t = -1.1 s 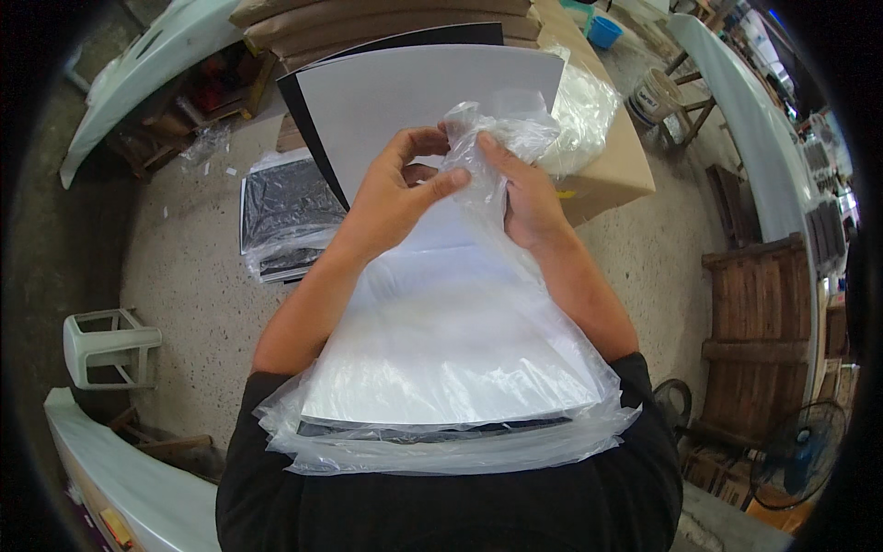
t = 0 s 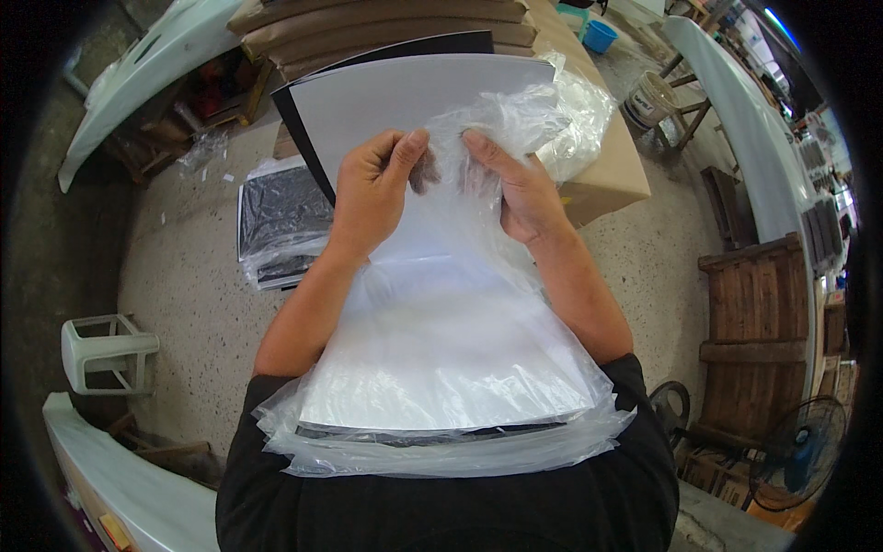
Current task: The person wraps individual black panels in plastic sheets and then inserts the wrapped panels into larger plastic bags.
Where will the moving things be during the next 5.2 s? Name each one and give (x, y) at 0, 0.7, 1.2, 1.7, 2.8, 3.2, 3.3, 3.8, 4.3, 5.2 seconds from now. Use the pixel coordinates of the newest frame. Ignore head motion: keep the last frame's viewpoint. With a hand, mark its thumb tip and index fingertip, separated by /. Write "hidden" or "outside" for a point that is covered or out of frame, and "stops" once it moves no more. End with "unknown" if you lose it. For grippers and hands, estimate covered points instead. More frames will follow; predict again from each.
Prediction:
clear plastic bag: (462, 200) (446, 207) (485, 232) (433, 224) (449, 313) (460, 341) stops
black panel with white back: (407, 121) (407, 121) (407, 121) (419, 199) (456, 316) (457, 348) stops
crumpled clear plastic bag: (527, 121) (556, 191) (620, 178) (581, 252) (528, 247) (507, 178) (489, 191) (473, 159) (444, 186) (406, 154)
left hand: (427, 141)/(428, 160) (406, 193)/(430, 202) (351, 252)/(380, 236) (300, 196)/(305, 174) (351, 240)/(348, 240) (513, 207)/(473, 157) (492, 176)/(462, 165) (439, 146)/(421, 128) (424, 151)/(428, 145) (325, 102)/(321, 97)
right hand: (472, 137)/(471, 121) (549, 218)/(534, 211) (599, 197)/(568, 165) (579, 179)/(581, 155) (522, 251)/(521, 244) (548, 110)/(484, 93) (518, 133)/(473, 115) (494, 155)/(491, 130) (517, 221)/(491, 164) (587, 146)/(578, 144)

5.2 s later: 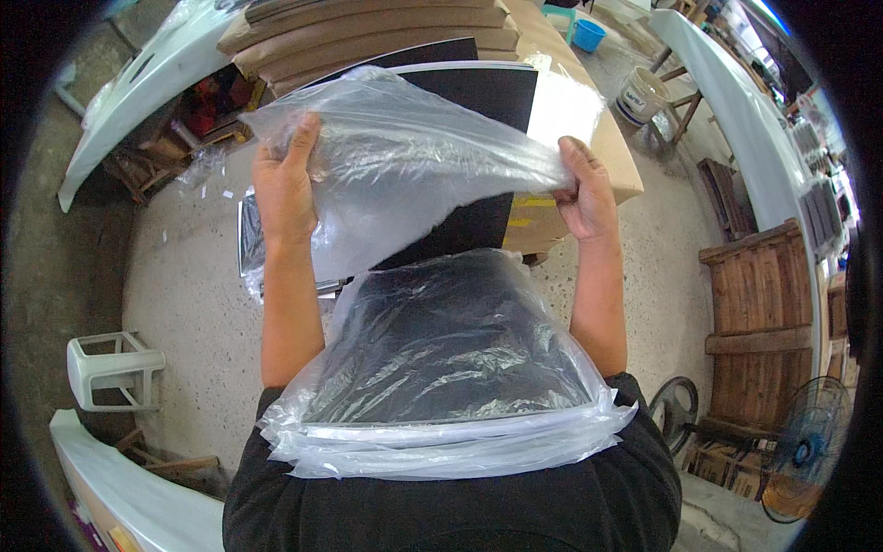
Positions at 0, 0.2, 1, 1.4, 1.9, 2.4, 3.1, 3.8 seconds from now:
crumpled clear plastic bag: (393, 166) (342, 120) (437, 209) (437, 213) (432, 221) (454, 270) (483, 229) (470, 236)
left hand: (311, 119)/(308, 114) (347, 152)/(327, 144) (441, 149)/(435, 158) (436, 145)/(436, 148) (427, 137)/(429, 150) (348, 172)/(376, 199) (440, 237)/(437, 250) (367, 256)/(376, 248)
right hand: (572, 146)/(564, 144) (499, 196)/(502, 163) (501, 157)/(478, 151) (483, 148)/(477, 139) (495, 145)/(486, 148) (534, 239)/(524, 226) (596, 187)/(578, 187) (582, 226)/(555, 199)

